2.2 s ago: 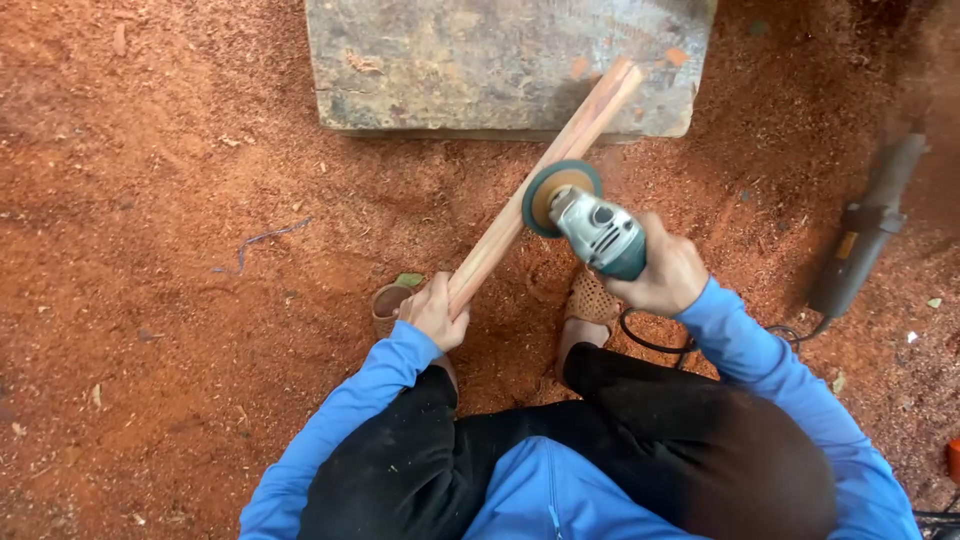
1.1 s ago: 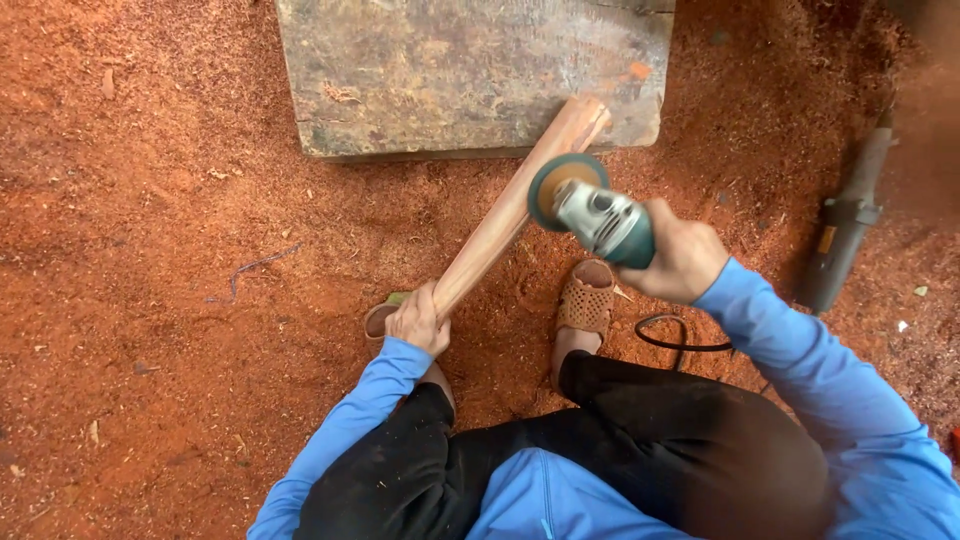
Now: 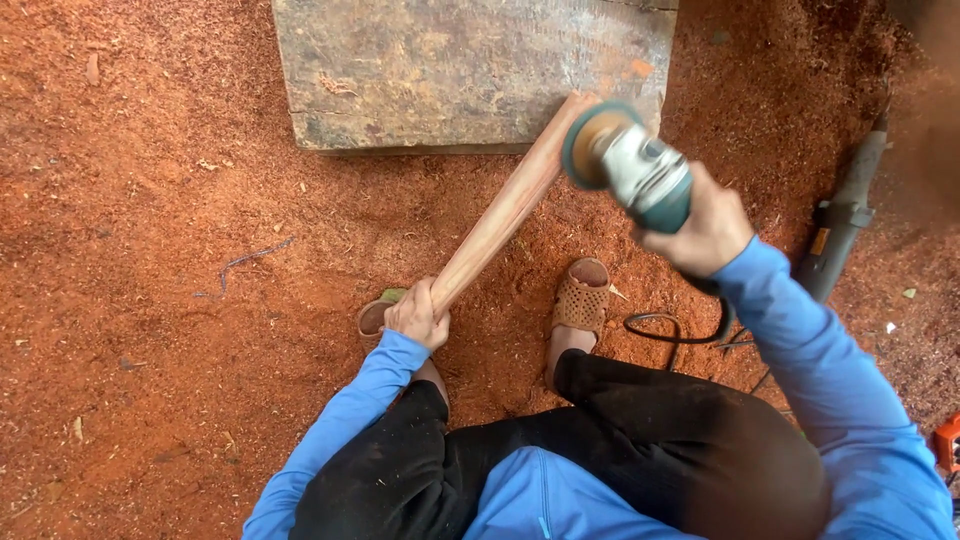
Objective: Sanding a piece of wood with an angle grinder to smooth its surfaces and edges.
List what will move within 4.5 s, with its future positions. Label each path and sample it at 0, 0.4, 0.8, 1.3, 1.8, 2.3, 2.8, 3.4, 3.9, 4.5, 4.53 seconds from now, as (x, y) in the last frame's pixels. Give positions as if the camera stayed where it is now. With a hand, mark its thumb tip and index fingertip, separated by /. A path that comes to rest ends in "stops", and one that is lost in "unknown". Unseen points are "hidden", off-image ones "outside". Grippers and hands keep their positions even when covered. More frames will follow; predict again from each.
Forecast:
long tapered reddish wood piece: (506, 212) (502, 209) (501, 207) (502, 208) (498, 205) (485, 209) (483, 210) (479, 209) (493, 205) (487, 200) (485, 201)
teal and silver angle grinder: (641, 172) (616, 186) (593, 219) (630, 163) (598, 191) (572, 203) (593, 173) (578, 184) (626, 142) (544, 240) (548, 235)
right hand: (628, 235)/(660, 180) (620, 244)/(645, 191) (602, 270)/(622, 219) (620, 228)/(653, 172) (605, 243)/(624, 196) (592, 255)/(605, 201) (600, 229)/(616, 178) (591, 237)/(604, 188) (619, 208)/(651, 156) (575, 283)/(580, 231) (577, 277)/(584, 225)

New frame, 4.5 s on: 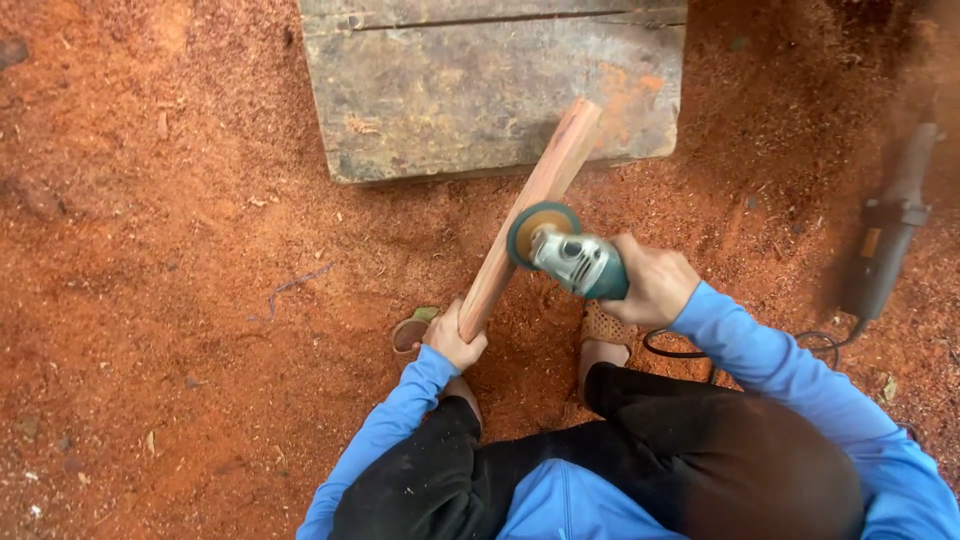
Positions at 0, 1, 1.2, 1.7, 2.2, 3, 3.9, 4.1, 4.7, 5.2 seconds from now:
long tapered reddish wood piece: (516, 225) (514, 227) (514, 225) (511, 228) (513, 224) (511, 223) (480, 224) (502, 208) (509, 222) (510, 229)
teal and silver angle grinder: (576, 260) (619, 167) (642, 137) (590, 201) (613, 243) (657, 124) (637, 246) (596, 259) (578, 206) (571, 206)
right hand: (606, 301)/(612, 249) (626, 228)/(646, 179) (641, 201)/(670, 150) (616, 254)/(628, 203) (633, 293)/(648, 241) (648, 193)/(684, 147) (612, 296)/(651, 258) (603, 310)/(622, 262) (586, 255)/(607, 207) (581, 260)/(599, 209)

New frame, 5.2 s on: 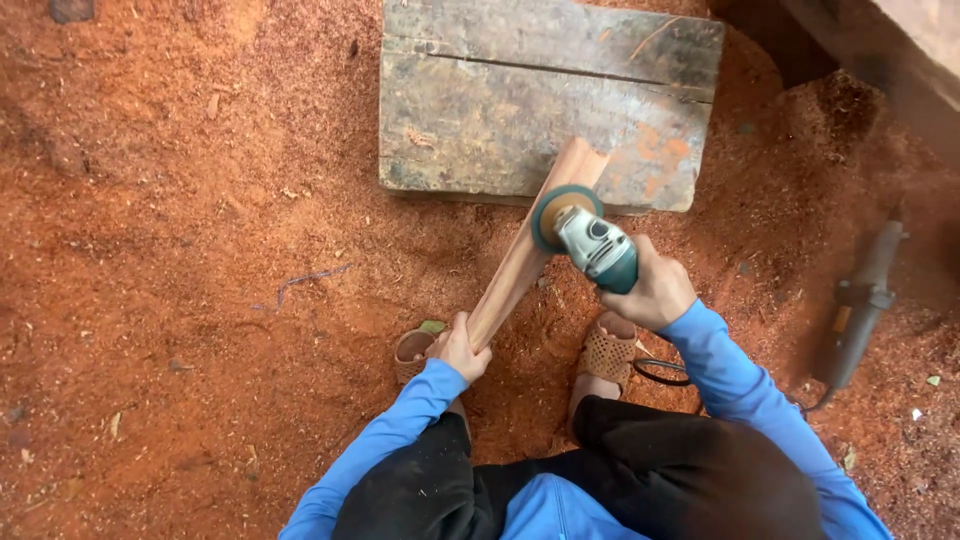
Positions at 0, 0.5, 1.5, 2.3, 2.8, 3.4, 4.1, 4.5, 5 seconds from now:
teal and silver angle grinder: (594, 246) (695, 221) (592, 284) (581, 309) (615, 264) (643, 197) (584, 255) (646, 198) (603, 226)
left hand: (489, 347)/(473, 326) (496, 358)/(478, 326) (491, 361)/(471, 334) (495, 369)/(474, 341) (486, 359)/(464, 338) (477, 354)/(458, 333) (471, 351)/(452, 330) stops
right hand: (598, 297)/(619, 252) (652, 264)/(691, 239) (589, 332)/(616, 288) (592, 354)/(607, 308) (612, 316)/(637, 277) (634, 249)/(665, 204) (605, 304)/(619, 255) (634, 259)/(667, 209) (620, 280)/(642, 231)

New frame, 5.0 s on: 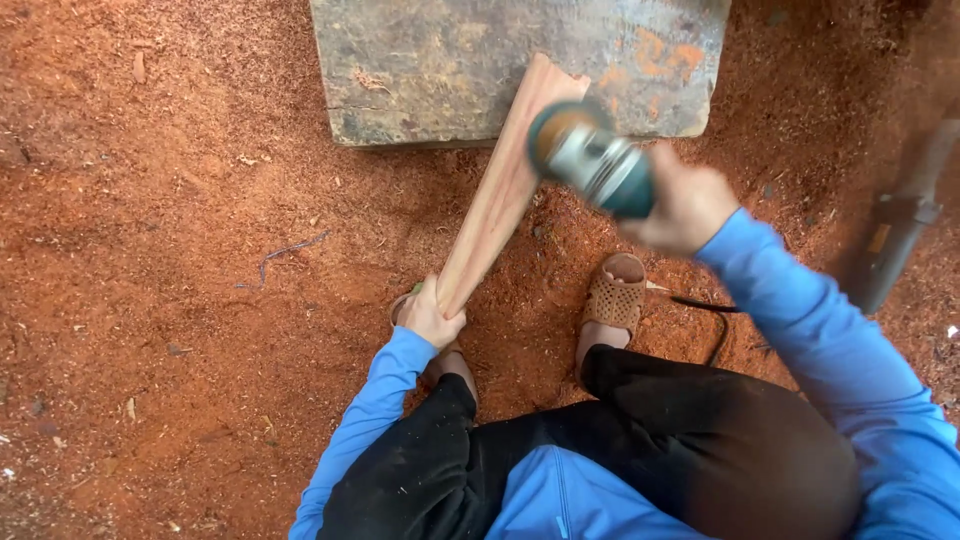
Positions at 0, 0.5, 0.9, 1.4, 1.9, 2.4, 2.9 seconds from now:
teal and silver angle grinder: (598, 164) (556, 261) (636, 132) (593, 248) (577, 242) (620, 145) (584, 199)
left hand: (464, 312)/(444, 289) (470, 314)/(447, 290) (466, 319)/(451, 295) (469, 327)/(454, 292) (473, 325)/(462, 305) (466, 328)/(455, 306) (459, 324)/(445, 304)
right hand: (619, 225)/(643, 166) (589, 308)/(593, 250) (632, 207)/(664, 148) (611, 293)/(629, 248) (610, 286)/(613, 231) (627, 209)/(647, 154) (619, 250)/(624, 191)

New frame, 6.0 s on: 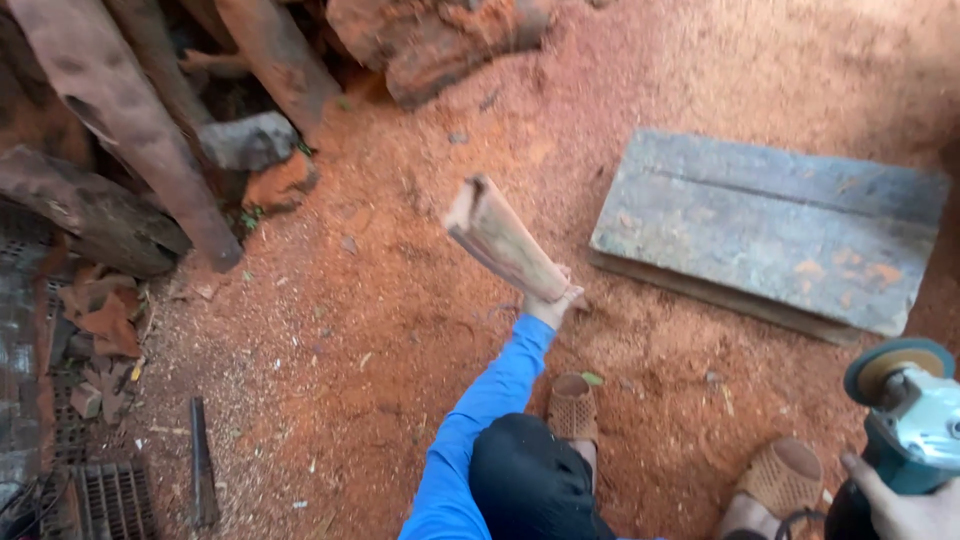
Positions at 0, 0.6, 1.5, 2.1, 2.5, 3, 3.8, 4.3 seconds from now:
long tapered reddish wood piece: (519, 252) (501, 218) (561, 230) (584, 271) (605, 302) (618, 322) (613, 328) (610, 331)
teal and silver angle grinder: (918, 428) (890, 438) (876, 415) (876, 426) (834, 415) (744, 413) stops
left hand: (579, 292)/(563, 265) (489, 199)/(485, 172) (580, 248)/(572, 168) (622, 287)/(620, 243) (630, 336)/(639, 283) (647, 365)/(659, 319) (637, 369)/(657, 325) (634, 377)/(651, 329)
right hand: (856, 458)/(907, 449) (836, 466)/(878, 449) (818, 456)/(872, 442) (818, 458)/(863, 443) (794, 462)/(826, 419) (746, 479)/(768, 417) (742, 472)/(769, 416) (741, 469)/(766, 415)

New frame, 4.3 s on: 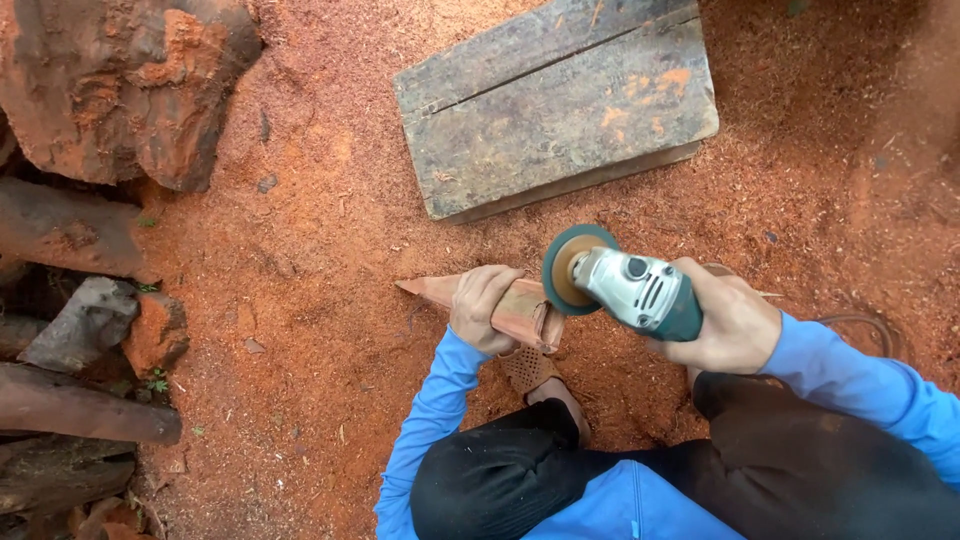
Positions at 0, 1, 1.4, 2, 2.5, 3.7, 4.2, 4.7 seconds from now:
long tapered reddish wood piece: (487, 301) (489, 300) (494, 302) (473, 310) (475, 328) (479, 342) (500, 316) (502, 322)
teal and silver angle grinder: (634, 289) (633, 290) (659, 270) (671, 257) (639, 271) (627, 262) (665, 266) (637, 275)
left hand: (537, 324)/(519, 273) (543, 325)/(518, 271) (536, 322)/(519, 271) (523, 316)/(510, 270) (517, 323)/(505, 276) (525, 340)/(520, 288) (526, 325)/(519, 274) (542, 331)/(517, 285)
right hand: (662, 350)/(657, 283) (663, 351)/(656, 282) (676, 341)/(678, 269) (680, 324)/(697, 250) (666, 322)/(681, 256) (656, 317)/(672, 257) (688, 338)/(678, 253) (669, 337)/(654, 265)

